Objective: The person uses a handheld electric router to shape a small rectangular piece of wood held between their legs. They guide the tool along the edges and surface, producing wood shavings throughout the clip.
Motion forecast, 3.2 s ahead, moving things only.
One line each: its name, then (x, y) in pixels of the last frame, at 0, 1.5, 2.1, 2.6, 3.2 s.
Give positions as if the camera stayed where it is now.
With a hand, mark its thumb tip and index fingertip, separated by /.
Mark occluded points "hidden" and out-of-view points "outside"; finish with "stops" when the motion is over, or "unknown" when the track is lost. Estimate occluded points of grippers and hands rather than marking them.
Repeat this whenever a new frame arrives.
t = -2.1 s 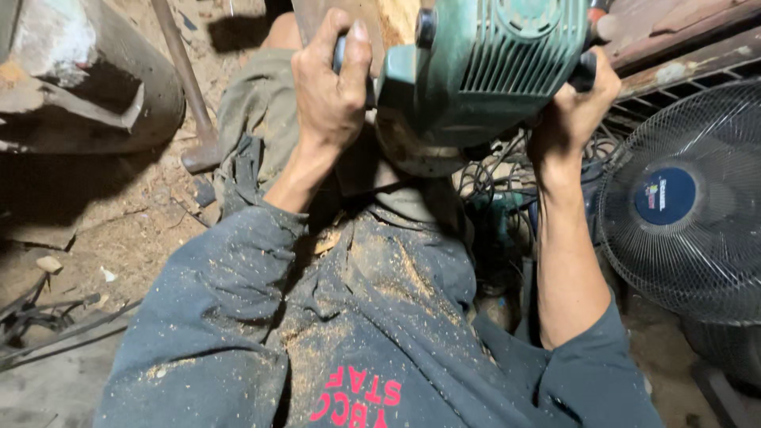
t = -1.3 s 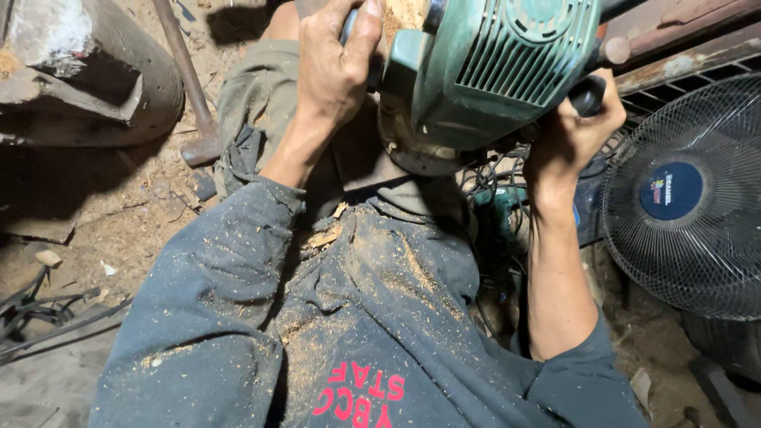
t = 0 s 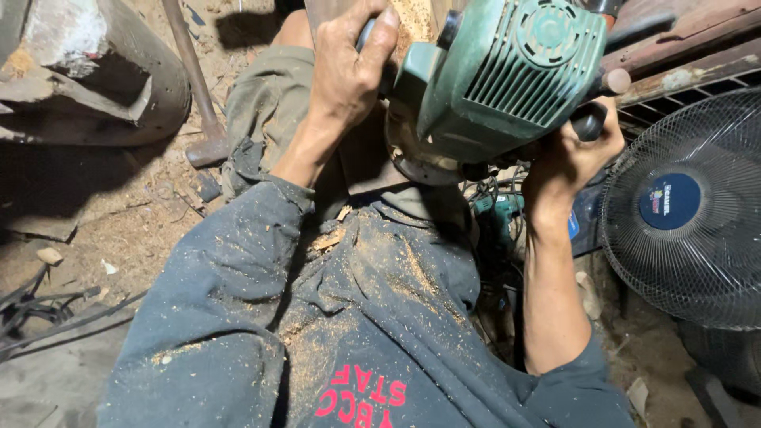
green electric router: (493, 86) (495, 82) (492, 71) (491, 73) (492, 63)
left hand: (388, 14)/(394, 16) (383, 16)/(385, 21) (369, 18)/(375, 17) (375, 18)/(379, 21) (366, 19)/(367, 28)
right hand: (576, 113)/(566, 119) (569, 102)/(575, 113) (559, 90)/(561, 103) (567, 98)/(567, 85) (570, 96)/(560, 92)

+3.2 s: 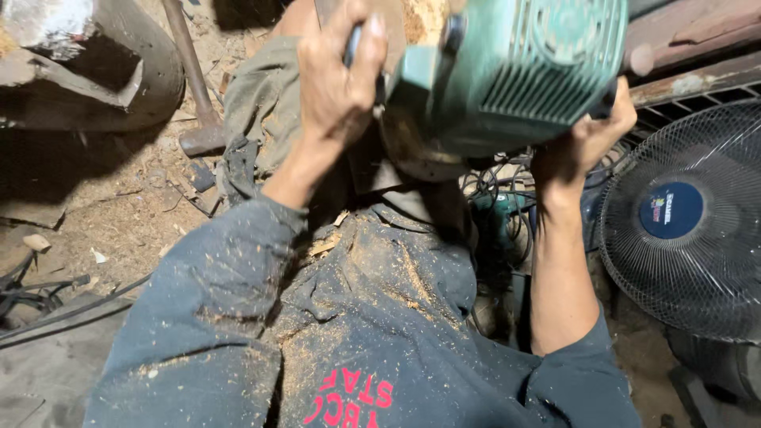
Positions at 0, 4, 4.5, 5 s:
right hand: (584, 109)/(572, 102) (602, 90)/(587, 56) (597, 61)/(590, 59) (595, 72)/(588, 60)

